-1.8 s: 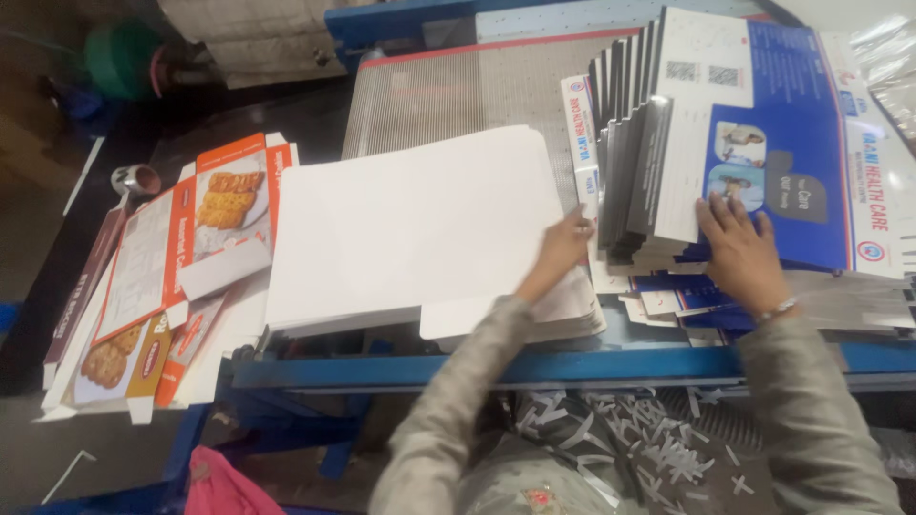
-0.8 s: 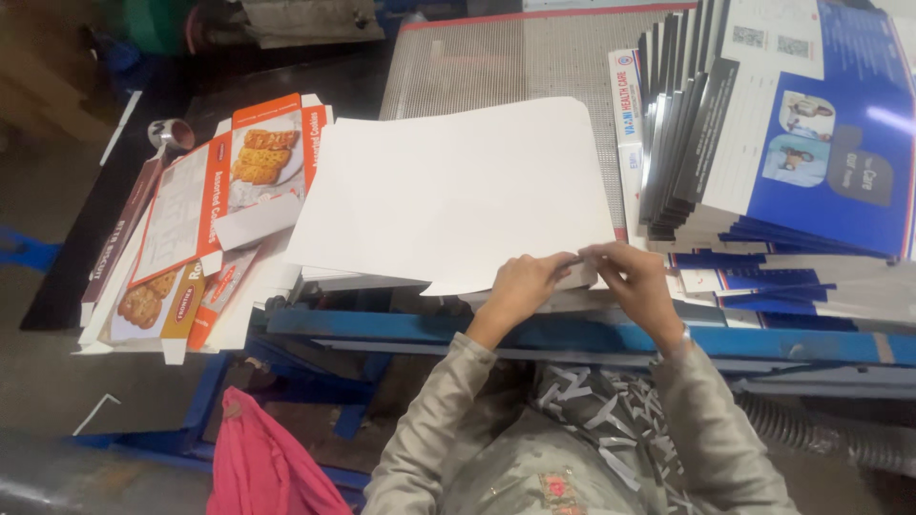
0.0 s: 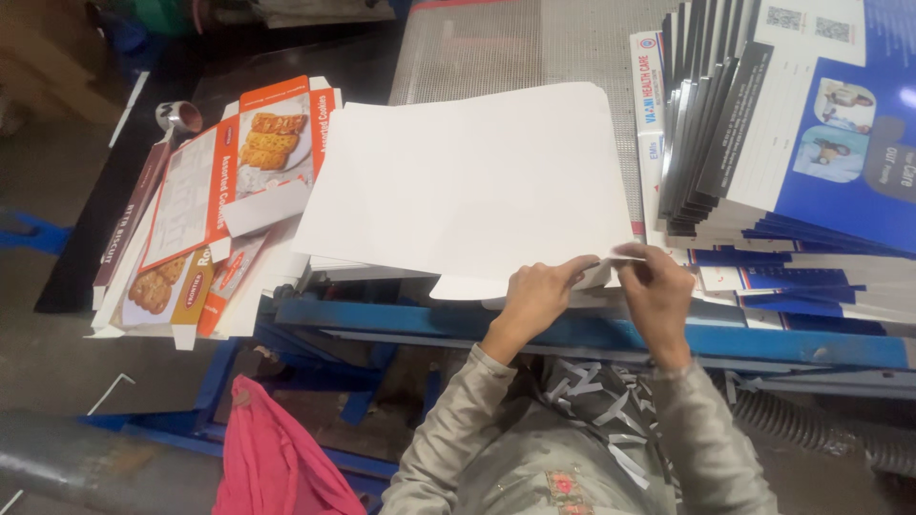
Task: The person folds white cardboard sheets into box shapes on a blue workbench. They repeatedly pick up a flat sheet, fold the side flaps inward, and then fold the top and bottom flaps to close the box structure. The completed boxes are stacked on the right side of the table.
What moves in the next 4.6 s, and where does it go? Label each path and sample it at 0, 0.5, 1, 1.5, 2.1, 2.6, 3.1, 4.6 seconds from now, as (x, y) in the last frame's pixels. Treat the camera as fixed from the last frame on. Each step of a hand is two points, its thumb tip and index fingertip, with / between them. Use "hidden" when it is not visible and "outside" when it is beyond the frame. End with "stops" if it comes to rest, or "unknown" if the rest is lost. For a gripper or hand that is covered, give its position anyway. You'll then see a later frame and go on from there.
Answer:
left hand: (582, 276)/(597, 257) (572, 284)/(595, 261) (576, 278)/(586, 263) (568, 275)/(577, 260) (568, 280)/(585, 258) (564, 286)/(583, 267) (560, 288)/(571, 270) (562, 297)/(573, 276)
right hand: (623, 263)/(623, 247) (600, 270)/(605, 267) (694, 391)/(706, 397) (633, 455)/(636, 443) (587, 282)/(597, 267) (589, 285)/(595, 276) (581, 285)/(593, 274) (590, 293)/(592, 283)

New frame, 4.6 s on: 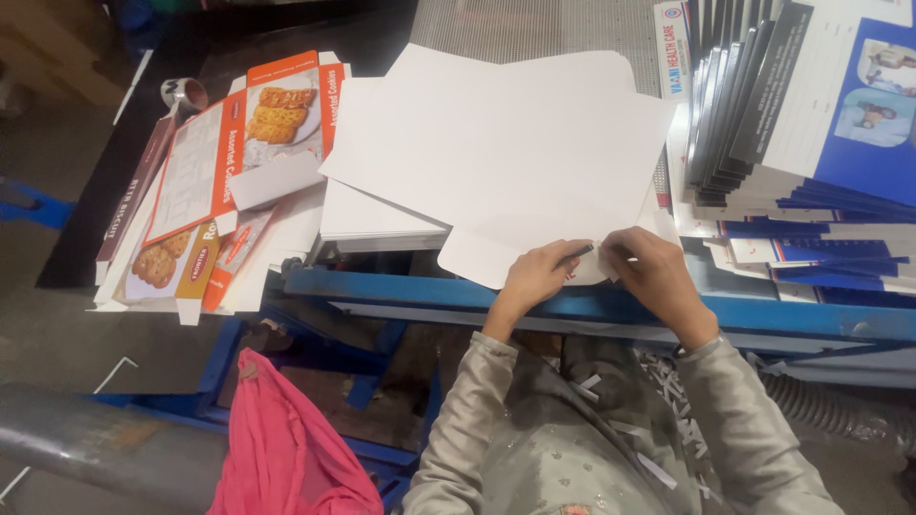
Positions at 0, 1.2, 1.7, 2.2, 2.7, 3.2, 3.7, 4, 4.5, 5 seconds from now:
white cardboard folder sheet with blue printed side: (501, 163) (467, 194) (471, 165) (473, 153) (469, 146) (478, 137) (477, 158) (480, 177) (506, 176) (480, 98)
left hand: (578, 262)/(590, 242) (609, 286)/(607, 270) (498, 214)/(464, 191) (499, 215)/(471, 190) (492, 222)/(470, 198) (564, 217)/(557, 186) (557, 250)/(538, 209) (587, 271)/(576, 246) (509, 267)/(517, 240) (375, 167)/(382, 177)
right hand: (608, 254)/(610, 243) (636, 268)/(639, 255) (616, 204)/(625, 202) (616, 202)/(632, 191) (540, 200)/(545, 156) (574, 221)/(589, 179) (577, 277)/(579, 236) (606, 260)/(596, 257) (635, 248)/(635, 249) (592, 310)/(664, 270)

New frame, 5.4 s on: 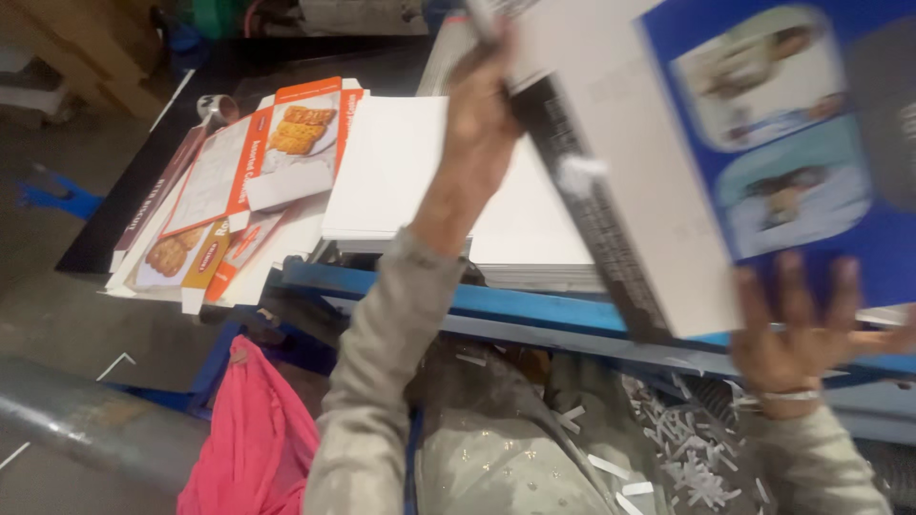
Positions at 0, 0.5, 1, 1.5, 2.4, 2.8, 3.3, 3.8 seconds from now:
white cardboard folder sheet with blue printed side: (737, 150) (887, 116) (837, 134) stops
white cardboard folder sheet with blue printed side: (494, 193) (494, 193) (494, 193) (478, 148) (462, 140) (463, 139) (472, 134) (476, 124)
left hand: (503, 37)/(537, 33) (610, 291)/(592, 222) (564, 286)/(533, 224) (588, 261)/(582, 256) (581, 258)/(580, 255) (577, 255)/(580, 251) (579, 240)/(572, 244) (575, 234)/(563, 217)
right hand: (750, 298)/(750, 270) (855, 231)/(857, 204) (642, 283)/(633, 249) (598, 257)/(596, 244) (589, 253)/(592, 241) (584, 247)/(590, 246) (660, 316)/(663, 303) (595, 240)/(604, 236)

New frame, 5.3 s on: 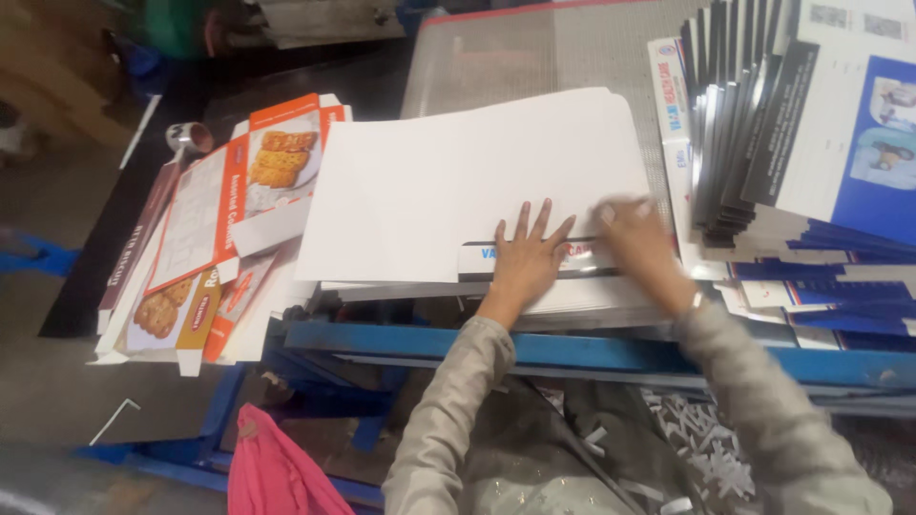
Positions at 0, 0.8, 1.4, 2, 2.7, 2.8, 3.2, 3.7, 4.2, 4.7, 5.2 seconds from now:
white cardboard folder sheet with blue printed side: (479, 190) (491, 196) (496, 232) (530, 238) (900, 176) outside (905, 120) (890, 115) (879, 122) stops
left hand: (567, 248)/(573, 218) (590, 329)/(581, 292) (604, 357)/(581, 360) (420, 318)/(443, 288) (723, 14)/(714, 61) (844, 15)/(828, 21) (616, 285)/(592, 245) (587, 329)/(564, 281) (596, 335)/(562, 282) (605, 299)/(608, 285) (602, 304)/(610, 290)
right hand: (599, 228)/(597, 208) (602, 311)/(598, 298) (600, 357)/(596, 350) (780, 316)/(784, 311) (915, 359)/outside outside (899, 215)/(884, 184) (858, 253)/(864, 187) (677, 301)/(662, 293) (624, 297)/(620, 280) (624, 292)/(626, 276)

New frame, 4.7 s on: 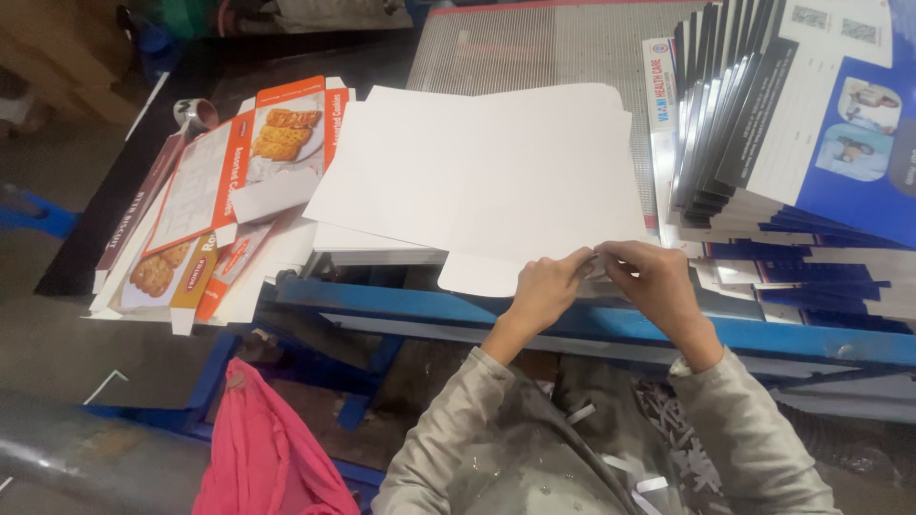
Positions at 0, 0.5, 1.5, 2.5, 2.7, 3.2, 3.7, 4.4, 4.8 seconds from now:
white cardboard folder sheet with blue printed side: (479, 186) (482, 185) (477, 183) (480, 164) (477, 167) (481, 156) (478, 150) (481, 154) (485, 178)
left hand: (590, 266)/(593, 255) (586, 272)/(595, 260) (580, 276)/(593, 256) (534, 250)/(535, 235) (505, 218)/(483, 213) (521, 211)/(505, 182) (520, 214)/(511, 183) (559, 222)/(559, 193) (545, 282)/(525, 236)
right hand: (606, 261)/(603, 245) (607, 259)/(609, 243) (602, 261)/(608, 251) (611, 244)/(614, 239) (610, 229)/(614, 230) (618, 211)/(619, 200) (544, 195)/(561, 148) (559, 217)/(592, 164) (580, 296)/(584, 257)

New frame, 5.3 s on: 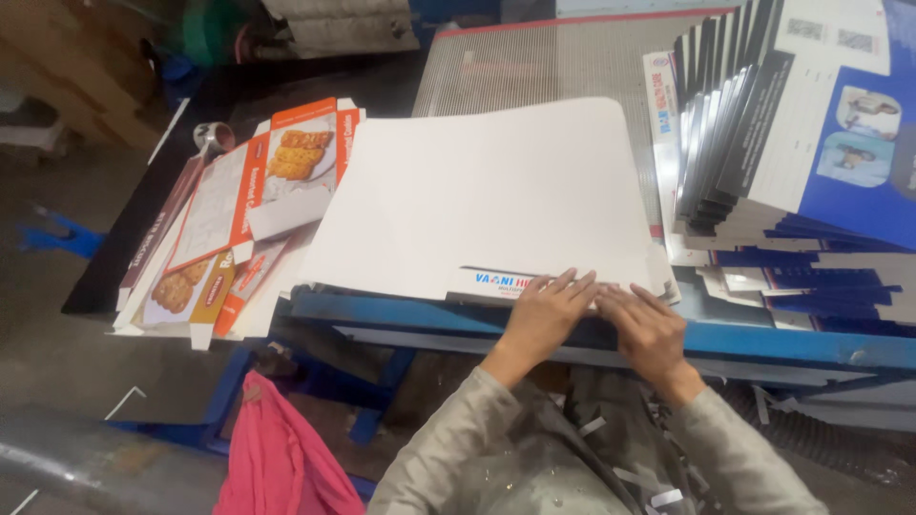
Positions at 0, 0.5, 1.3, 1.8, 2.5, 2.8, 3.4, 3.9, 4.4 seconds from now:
white cardboard folder sheet with blue printed side: (484, 205) (530, 67) outside (877, 134) (866, 134) stops
left hand: (578, 304)/(592, 277) (429, 195)/(426, 189) (735, 141)/(717, 122) (577, 272)/(558, 245) (599, 313)/(571, 265) (598, 308)/(571, 262) (615, 270)/(613, 263) stops
right hand: (622, 310)/(601, 297) (602, 315)/(668, 283) (913, 229)/(913, 184) (840, 237)/(832, 206) (804, 242)/(809, 195) (672, 302)/(647, 268) (626, 265)/(623, 252) (620, 265)/(621, 255) (619, 271)/(622, 261)

